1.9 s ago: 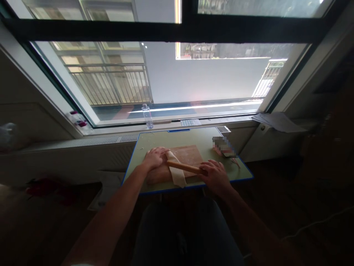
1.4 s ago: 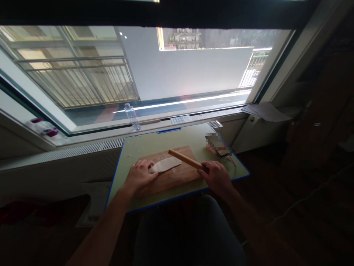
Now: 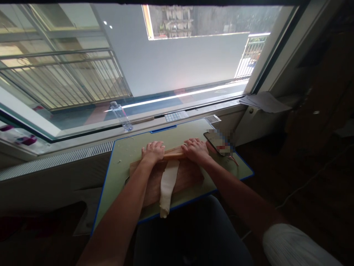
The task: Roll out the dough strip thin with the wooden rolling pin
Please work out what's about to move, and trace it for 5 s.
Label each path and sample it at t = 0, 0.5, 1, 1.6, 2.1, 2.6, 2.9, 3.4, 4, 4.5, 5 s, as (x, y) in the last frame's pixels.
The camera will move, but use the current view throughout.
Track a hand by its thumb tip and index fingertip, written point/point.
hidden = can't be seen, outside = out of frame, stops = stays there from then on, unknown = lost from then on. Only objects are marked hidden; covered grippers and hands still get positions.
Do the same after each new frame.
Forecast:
wooden rolling pin: (174, 155) (174, 162) (175, 160) (175, 159) (174, 168) (175, 160) (174, 163) (172, 165) (176, 165) (176, 163) (179, 160)
pale dough strip: (168, 183) (168, 183) (168, 183) (168, 183) (168, 183) (168, 183) (168, 183) (168, 183) (166, 169) (169, 171) (170, 181)
left hand: (163, 146)/(164, 143) (163, 156)/(163, 150) (164, 153)/(166, 147) (164, 149)/(167, 144) (161, 163)/(163, 153) (166, 148)/(169, 144) (166, 152)/(167, 148) (168, 193)/(160, 179) (168, 178)/(162, 170) (161, 184)/(160, 172) (153, 163)/(155, 155)
right hand: (183, 145)/(184, 144) (186, 154)/(186, 149) (185, 154)/(184, 147) (185, 152)/(186, 144) (180, 174)/(184, 160) (181, 155)/(186, 148) (179, 163)/(183, 155) (185, 171)/(185, 166) (190, 173)/(190, 171) (190, 171)/(191, 170) (193, 169)/(193, 168)

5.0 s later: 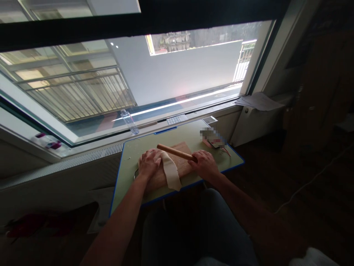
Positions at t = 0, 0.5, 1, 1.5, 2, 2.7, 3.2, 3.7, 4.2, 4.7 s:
wooden rolling pin: (178, 153) (169, 164) (168, 160) (169, 161) (170, 169) (170, 169) (171, 173) (170, 167) stops
pale dough strip: (171, 171) (168, 177) stops
left hand: (156, 158)/(158, 152) (156, 162)/(155, 157) (156, 158)/(156, 151) (157, 159)/(156, 152) (159, 165)/(158, 157) (162, 166)/(158, 158) (160, 170)/(157, 160) (159, 161)/(157, 154) (159, 163)/(157, 155) (161, 162)/(159, 161)
right hand: (190, 160)/(191, 160) (174, 163)/(177, 159) (172, 147)/(175, 145) (173, 152)/(173, 146) (174, 159)/(177, 151) (172, 161)/(175, 151) (177, 164)/(178, 153) (175, 155)/(177, 146) (178, 157)/(179, 149) (179, 153)/(178, 151)

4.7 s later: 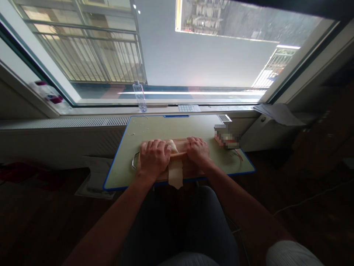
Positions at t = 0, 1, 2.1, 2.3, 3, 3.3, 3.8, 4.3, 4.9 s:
left hand: (169, 146)/(166, 145) (172, 140)/(166, 136) (172, 148)/(167, 141) (172, 143)/(167, 138) (172, 145)/(168, 140) (172, 151)/(168, 142) (172, 140)/(166, 136) (172, 141)/(166, 137) (172, 151)/(166, 142)
right hand: (189, 142)/(187, 140) (181, 141)/(184, 135) (183, 148)/(186, 139) (182, 145)/(185, 137) (182, 147)/(186, 138) (183, 151)/(187, 141) (181, 144)/(184, 137) (180, 144)/(185, 135) (183, 151)/(187, 142)

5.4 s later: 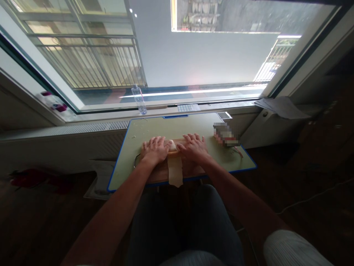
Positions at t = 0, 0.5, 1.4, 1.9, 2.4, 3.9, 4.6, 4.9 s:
left hand: (170, 141)/(165, 137) (171, 142)/(165, 138) (171, 143)/(166, 138) (172, 146)/(167, 140) (171, 148)/(166, 141) (169, 146)/(166, 141) (169, 146)/(166, 140) (169, 149)/(167, 143)

